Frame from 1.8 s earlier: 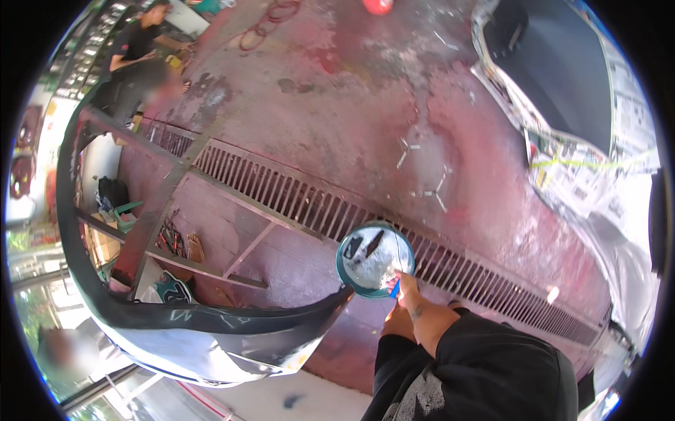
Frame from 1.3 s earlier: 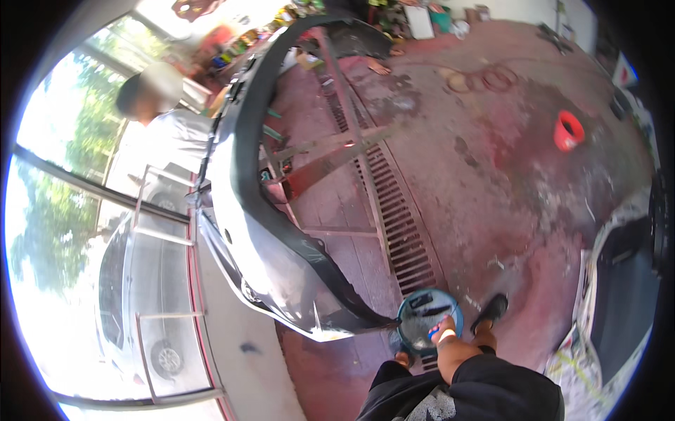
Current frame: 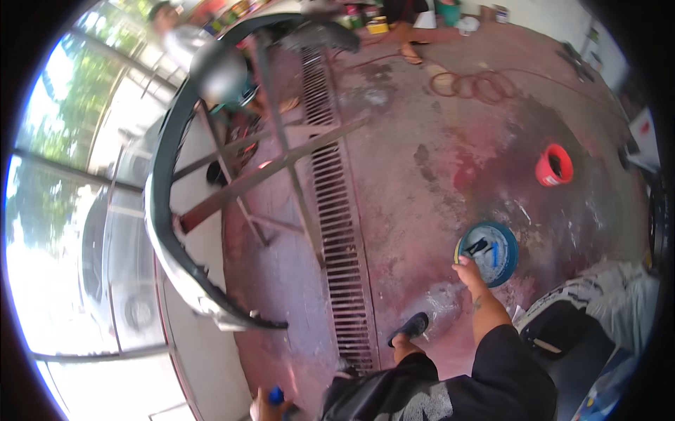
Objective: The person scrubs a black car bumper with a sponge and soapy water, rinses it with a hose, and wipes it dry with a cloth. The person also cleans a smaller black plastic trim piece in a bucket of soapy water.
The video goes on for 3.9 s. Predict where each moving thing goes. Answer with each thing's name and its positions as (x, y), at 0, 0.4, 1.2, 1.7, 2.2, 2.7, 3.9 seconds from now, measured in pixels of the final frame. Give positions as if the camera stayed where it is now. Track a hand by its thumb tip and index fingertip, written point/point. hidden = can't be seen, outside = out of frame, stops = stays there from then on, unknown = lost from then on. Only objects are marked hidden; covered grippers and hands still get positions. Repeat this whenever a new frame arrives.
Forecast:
teal bucket with blue handle grip: (486, 255) (480, 252) (480, 252) (480, 252) (488, 251) (485, 253) (534, 193)
blue cloth: (275, 397) (339, 353) (255, 361) (310, 273) (375, 165) hidden hidden
left hand: (287, 392)/(268, 378) (328, 363)/(315, 346) (251, 364)/(248, 350) (308, 323)/(302, 306) (368, 171)/(364, 161) (408, 117)/(396, 110) (432, 100)/(416, 95)
right hand: (449, 263)/(454, 255) (358, 337)/(349, 328) (420, 325)/(426, 316) (492, 302)/(496, 302) (521, 245)/(523, 248) (514, 252)/(514, 264) (502, 264)/(503, 277)

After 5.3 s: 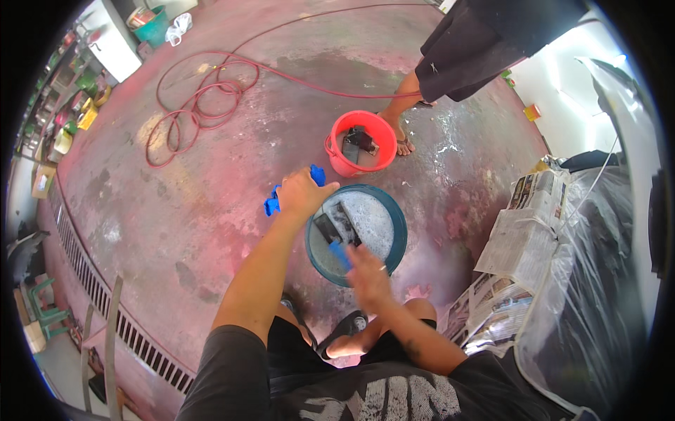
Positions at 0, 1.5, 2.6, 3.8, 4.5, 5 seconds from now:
blue cloth: (293, 189) (324, 189) stops
left hand: (335, 187)/(309, 180) (330, 198)/(320, 178) (328, 200)/(317, 181) (329, 199)/(322, 182) stops
right hand: (349, 274)/(354, 249) (340, 224)/(339, 215) (320, 226)/(317, 221) (384, 222)/(381, 207) (346, 230)/(343, 225) (345, 222)/(343, 219)

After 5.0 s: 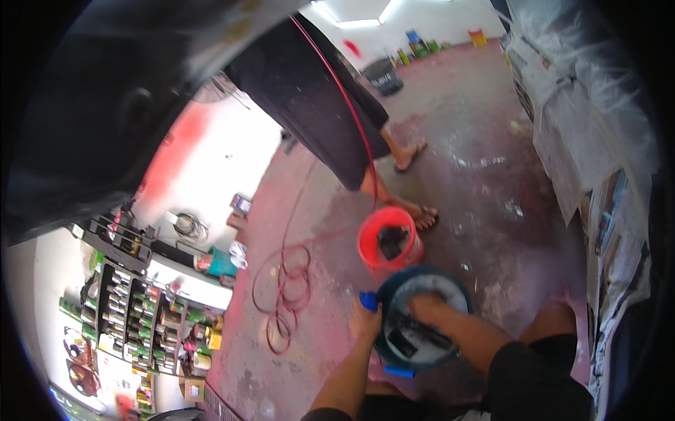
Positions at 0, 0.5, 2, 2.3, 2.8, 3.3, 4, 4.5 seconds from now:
yellow-backed sandpaper piece: hidden hidden (404, 299) hidden hidden hidden hidden (425, 311)
right hand: (414, 311)/(413, 309) (430, 313)/(425, 306) (411, 311)/(409, 290) (428, 326)/(430, 319) (422, 333)/(424, 329) (430, 320)/(424, 314) (415, 305)/(410, 305) (397, 331)/(396, 328)

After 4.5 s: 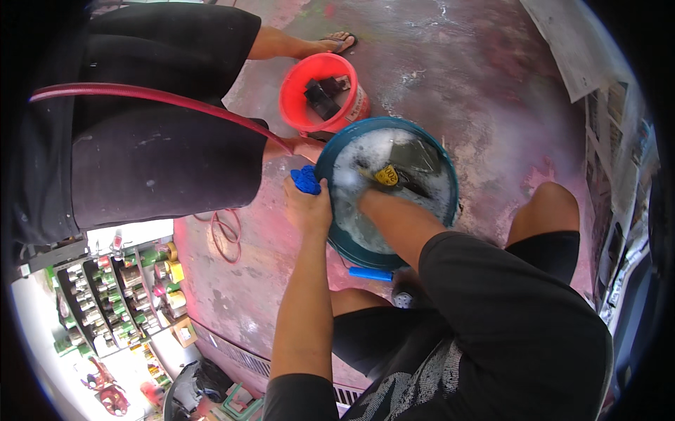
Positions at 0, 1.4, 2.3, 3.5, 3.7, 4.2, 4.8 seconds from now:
folded black sandpaper: hidden (390, 178) hidden (405, 187) (394, 188) (398, 175) (411, 167)
right hand: (356, 205)/(354, 200) (367, 143)/(345, 166) (413, 210)/(398, 199) (398, 188)/(379, 178) (390, 171)/(379, 175) (387, 176)/(384, 171) (385, 237)/(383, 234)

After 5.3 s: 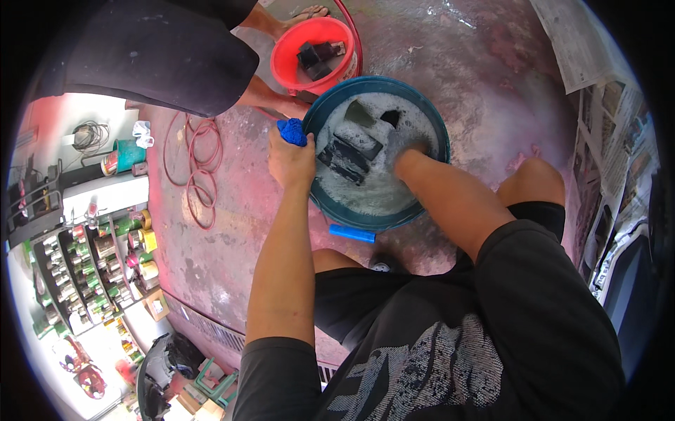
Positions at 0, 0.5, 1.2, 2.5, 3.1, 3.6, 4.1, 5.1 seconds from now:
blue cloth: (292, 132) (292, 133) (292, 135) (333, 74) (371, 109) (383, 134) (369, 140) (369, 140)
folded black sandpaper: (391, 118) (378, 121) (360, 126) (419, 135) (440, 123) hidden hidden hidden
left hand: (310, 138)/(283, 131) (310, 136)/(282, 132) (310, 140)/(282, 131) (344, 80)/(327, 64) (387, 98)/(357, 65) (384, 139)/(381, 112) (330, 117)/(318, 102) (329, 155)/(300, 131)
right hand: (406, 177)/(406, 173) (380, 122)/(377, 117) (362, 123)/(364, 120) (433, 145)/(429, 129) (441, 134)/(447, 111) (418, 155)/(414, 147) (400, 161)/(427, 127) (389, 147)/(383, 136)

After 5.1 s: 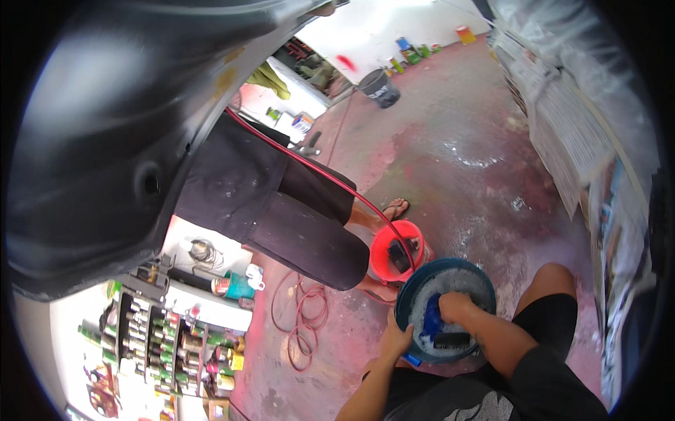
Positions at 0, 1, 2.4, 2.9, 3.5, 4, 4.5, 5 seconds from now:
folded black sandpaper: hidden hidden (254, 108) (241, 127) (248, 122) (251, 111) (273, 96) (401, 287)
left hand: (408, 325)/(389, 307) (404, 336)/(385, 321) (410, 335)/(395, 328) (411, 334)/(395, 329) (410, 336)/(395, 329) (410, 335)/(396, 329) (411, 333)/(396, 326) (407, 327)/(385, 316)
right hand: (450, 318)/(447, 310) (432, 316)/(434, 309) (238, 117)/(249, 72) (231, 145)/(232, 92) (233, 135)/(231, 94) (238, 123)/(240, 82) (261, 110)/(262, 67) (401, 294)/(405, 278)

